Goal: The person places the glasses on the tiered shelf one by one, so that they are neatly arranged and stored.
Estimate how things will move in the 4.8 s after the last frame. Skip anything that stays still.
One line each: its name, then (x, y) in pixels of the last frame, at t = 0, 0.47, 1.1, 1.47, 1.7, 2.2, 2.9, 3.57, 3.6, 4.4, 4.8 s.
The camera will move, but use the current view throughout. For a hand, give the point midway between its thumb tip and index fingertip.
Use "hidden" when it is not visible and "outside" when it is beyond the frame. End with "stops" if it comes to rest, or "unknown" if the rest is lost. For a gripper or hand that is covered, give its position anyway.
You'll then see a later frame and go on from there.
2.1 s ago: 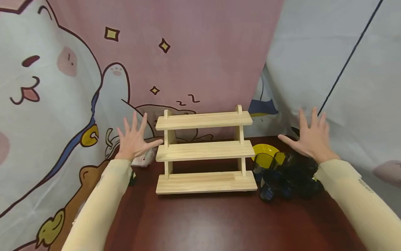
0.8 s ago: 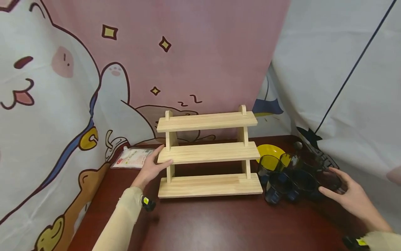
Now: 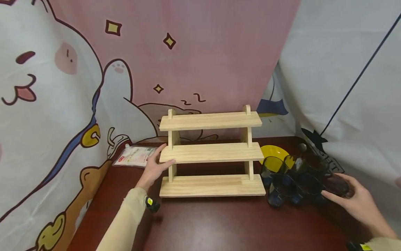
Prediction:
dark tinted glass: (331, 190) (334, 190) (353, 182) (362, 168) (356, 160) (323, 142) (274, 135) (232, 130) (230, 129) (208, 111) (204, 110)
right hand: (336, 182) (343, 183) (360, 172) (375, 156) (369, 148) (332, 132) (280, 127) (233, 122) (231, 121) (209, 102) (205, 100)

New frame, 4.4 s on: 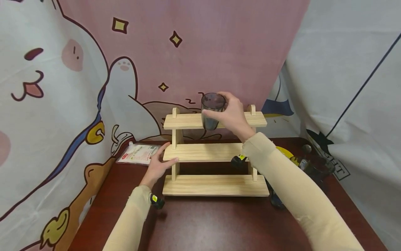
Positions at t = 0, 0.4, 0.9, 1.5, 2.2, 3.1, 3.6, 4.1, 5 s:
dark tinted glass: (212, 110) (209, 109) (205, 108) (201, 106) stops
right hand: (214, 102) (210, 99) (207, 97) (204, 95) (208, 97) (244, 117) (275, 133) (308, 151) (319, 185)

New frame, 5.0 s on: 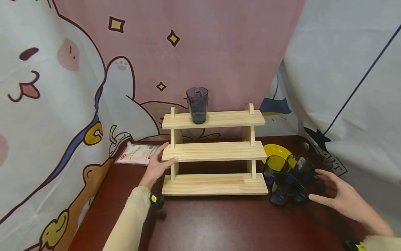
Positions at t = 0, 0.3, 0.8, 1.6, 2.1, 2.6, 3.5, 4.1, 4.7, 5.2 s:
dark tinted glass: (308, 188) (308, 188) (312, 190) (321, 192) (340, 186) (343, 169) (301, 144) (276, 134) (257, 121) (250, 111)
right hand: (317, 183) (312, 184) (311, 183) (323, 185) (346, 175) (347, 157) (304, 134) (280, 124) (263, 110) (254, 102)

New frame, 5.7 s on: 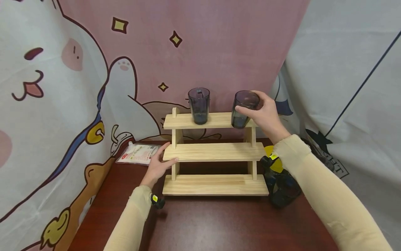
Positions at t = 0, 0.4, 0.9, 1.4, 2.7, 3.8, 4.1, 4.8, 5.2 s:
dark tinted glass: (244, 109) (239, 108) (233, 106) (229, 105) stops
right hand: (246, 100) (241, 97) (236, 94) (233, 94) (245, 99) (280, 125) (284, 142) (291, 176) (291, 182)

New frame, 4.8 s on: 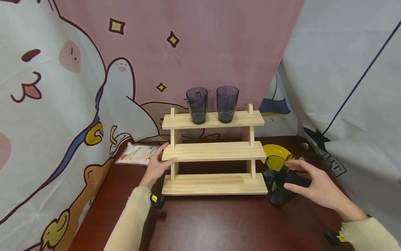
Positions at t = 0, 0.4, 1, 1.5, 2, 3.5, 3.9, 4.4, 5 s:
dark tinted glass: (283, 190) (283, 190) (283, 190) (283, 190) (285, 191) (286, 196) (285, 194) (271, 184) (247, 167)
right hand: (289, 175) (289, 180) (289, 180) (289, 184) (287, 185) (289, 189) (287, 184) (273, 174) (251, 157)

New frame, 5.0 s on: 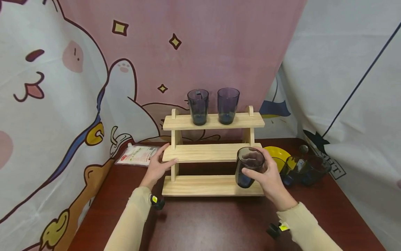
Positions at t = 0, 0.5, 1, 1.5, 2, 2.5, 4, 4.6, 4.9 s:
dark tinted glass: (249, 167) (232, 155) (218, 146) (210, 143) (205, 142) (203, 141) stops
right hand: (251, 158) (234, 146) (220, 138) (211, 135) (207, 134) (205, 132) (203, 134) (214, 145) (222, 151)

